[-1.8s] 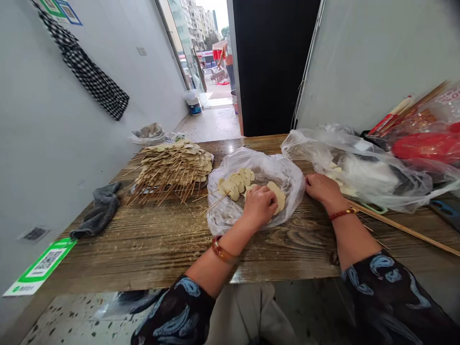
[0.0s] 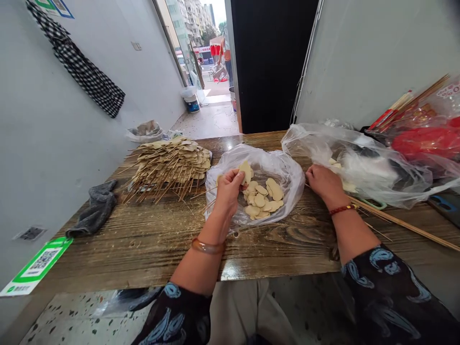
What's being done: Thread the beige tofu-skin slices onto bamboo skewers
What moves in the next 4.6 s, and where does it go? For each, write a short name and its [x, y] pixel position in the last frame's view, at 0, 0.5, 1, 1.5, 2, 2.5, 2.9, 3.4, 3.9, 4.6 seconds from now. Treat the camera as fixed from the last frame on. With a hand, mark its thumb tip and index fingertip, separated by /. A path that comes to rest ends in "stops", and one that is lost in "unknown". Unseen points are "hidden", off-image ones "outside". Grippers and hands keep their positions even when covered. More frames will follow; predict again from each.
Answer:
bamboo skewer with tofu-skin slices: hidden [283, 165] [265, 182] stops
beige tofu-skin slice: [245, 172] [253, 176] [248, 175] [248, 174] [252, 174] [250, 174] [250, 174] [252, 173] stops
left hand: [248, 172]/[246, 176] [253, 177]/[254, 181] [250, 176]/[249, 175] [249, 175]/[247, 176] [255, 178]/[253, 179] [250, 176]/[247, 176] [250, 176]/[247, 177] [251, 178]/[249, 176] [252, 181]/[251, 180] [252, 172]/[251, 182]
right hand: [308, 173]/[308, 176] [291, 170]/[284, 167] [276, 186]/[269, 185] [273, 189]/[265, 187] [272, 189]/[265, 187] [272, 190]/[264, 187] [271, 191]/[262, 188] [272, 189]/[264, 187] stops

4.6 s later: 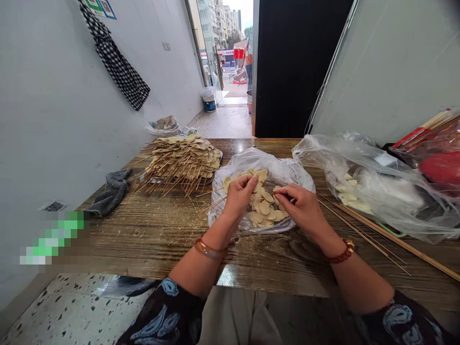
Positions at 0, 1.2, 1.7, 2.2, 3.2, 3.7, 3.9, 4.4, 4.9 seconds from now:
bamboo skewer with tofu-skin slices: [272, 190] [293, 169] [293, 170] [292, 170] [263, 195] stops
beige tofu-skin slice: [262, 176] [288, 173] [289, 172] [288, 173] [265, 200] stops
beige tofu-skin slice: hidden hidden hidden [258, 194] [238, 179] [241, 176] [241, 175] [249, 175] [243, 176]
left hand: [261, 178]/[259, 187] [280, 195]/[279, 193] [265, 196]/[267, 192] [258, 198]/[263, 198] [242, 178]/[239, 177] [241, 178]/[239, 177] [242, 179]/[240, 177] [248, 181]/[246, 180] [242, 178]/[240, 177]
right hand: [277, 195]/[272, 197] [301, 178]/[295, 178] [301, 178]/[295, 178] [300, 179]/[294, 179] [277, 201]/[272, 203] stops

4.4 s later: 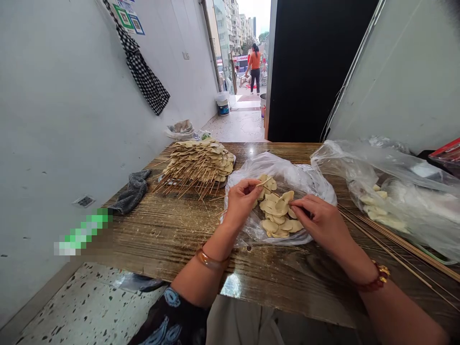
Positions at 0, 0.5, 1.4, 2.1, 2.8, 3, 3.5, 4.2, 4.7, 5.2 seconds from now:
bamboo skewer with tofu-skin slices: [282, 200] [279, 201] [280, 202] [279, 201] [278, 202] [279, 202] [282, 202] [296, 184] [295, 184] [292, 191]
beige tofu-skin slice: [264, 181] [258, 181] [264, 183] [267, 183] [267, 194] [268, 198] [276, 202] [291, 187] [291, 187] [286, 192]
beige tofu-skin slice: hidden hidden hidden hidden hidden hidden hidden hidden [271, 205] [257, 183]
left hand: [264, 187]/[261, 186] [258, 183]/[255, 182] [261, 187]/[261, 185] [265, 185]/[265, 179] [268, 187]/[272, 190] [272, 190]/[274, 195] [280, 194]/[281, 200] [273, 192]/[275, 189] [270, 209]/[275, 205] [261, 186]/[257, 182]
right hand: [294, 209]/[288, 209] [294, 209]/[288, 209] [293, 210]/[288, 210] [290, 208]/[286, 210] [290, 208]/[285, 212] [291, 208]/[286, 212] [293, 207]/[289, 211] [308, 197]/[304, 199] [309, 196]/[305, 198] [305, 200]/[301, 203]

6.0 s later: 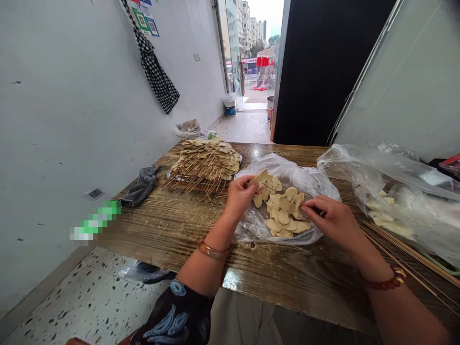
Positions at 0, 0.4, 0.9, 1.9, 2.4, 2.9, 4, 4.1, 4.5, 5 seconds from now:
bamboo skewer with tofu-skin slices: [287, 198] [287, 199] [285, 198] [284, 199] [284, 199] [284, 201] [281, 197] stops
beige tofu-skin slice: [259, 177] [264, 181] [261, 178] [264, 178] [263, 178] [275, 188] [277, 186] [277, 186] [269, 182] [273, 185]
left hand: [262, 184]/[261, 179] [262, 187]/[263, 183] [263, 184]/[259, 181] [263, 182]/[261, 182] [263, 182]/[261, 182] [276, 191]/[271, 193] [274, 187]/[279, 187] [278, 191]/[281, 189] [275, 188]/[275, 185] [281, 191]/[282, 188]
right hand: [304, 209]/[301, 212] [303, 208]/[300, 212] [302, 208]/[299, 212] [299, 209]/[296, 212] [297, 208]/[294, 213] [295, 207]/[293, 212] [294, 207]/[291, 212] [293, 208]/[290, 212] [295, 207]/[291, 210] [297, 205]/[293, 209]

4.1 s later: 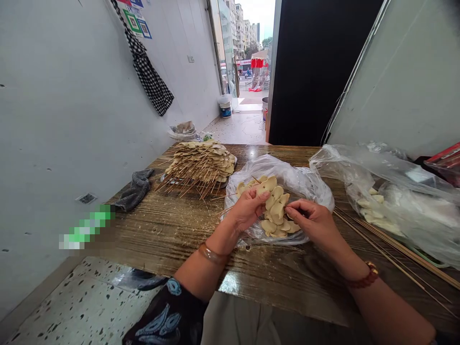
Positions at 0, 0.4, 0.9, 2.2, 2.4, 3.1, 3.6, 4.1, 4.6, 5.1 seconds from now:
bamboo skewer with tofu-skin slices: [275, 198] [271, 196] [273, 197] [292, 175] [292, 175] [293, 175] [292, 176] [293, 176] [286, 181] [269, 198]
beige tofu-skin slice: [270, 188] [262, 184] [266, 187] [286, 167] [286, 168] [286, 167] [286, 168] [287, 168] [279, 175] [265, 192]
beige tofu-skin slice: hidden hidden hidden hidden hidden hidden hidden [279, 200] [252, 184] [240, 177]
left hand: [271, 193]/[274, 190] [268, 189]/[269, 186] [274, 192]/[275, 190] [269, 201]/[272, 199] [275, 206]/[280, 200] [273, 198]/[275, 196] [295, 234]/[297, 226] [283, 202]/[277, 204] [257, 186]/[250, 184] [243, 178]/[241, 178]
right hand: [286, 208]/[284, 213] [289, 207]/[284, 210] [290, 206]/[286, 210] [310, 195]/[304, 195] [310, 195]/[304, 195] [310, 195]/[305, 194] [309, 195]/[303, 194] [310, 194]/[305, 194] [304, 200]/[300, 202] [292, 211]/[288, 212]

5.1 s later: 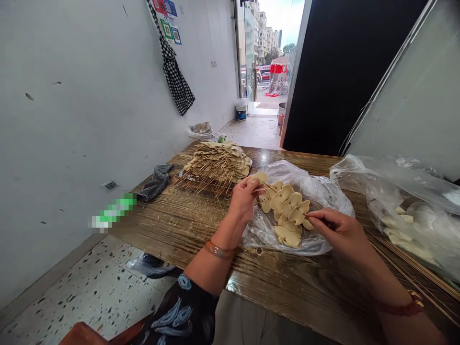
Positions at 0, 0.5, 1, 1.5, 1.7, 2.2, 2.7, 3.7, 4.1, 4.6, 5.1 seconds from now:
beige tofu-skin slice: [258, 179] [260, 177] [262, 177] [264, 179] [262, 178] [264, 179] [262, 178] [265, 180] [267, 180] [270, 183] [271, 184]
left hand: [262, 180]/[259, 179] [264, 182]/[260, 180] [263, 181]/[262, 180] [264, 183]/[263, 182] [263, 182]/[261, 180] [266, 183]/[263, 183] [264, 182]/[260, 179] [265, 183]/[262, 181] [265, 184]/[264, 180] [270, 189]/[267, 175] [272, 182]/[277, 184]

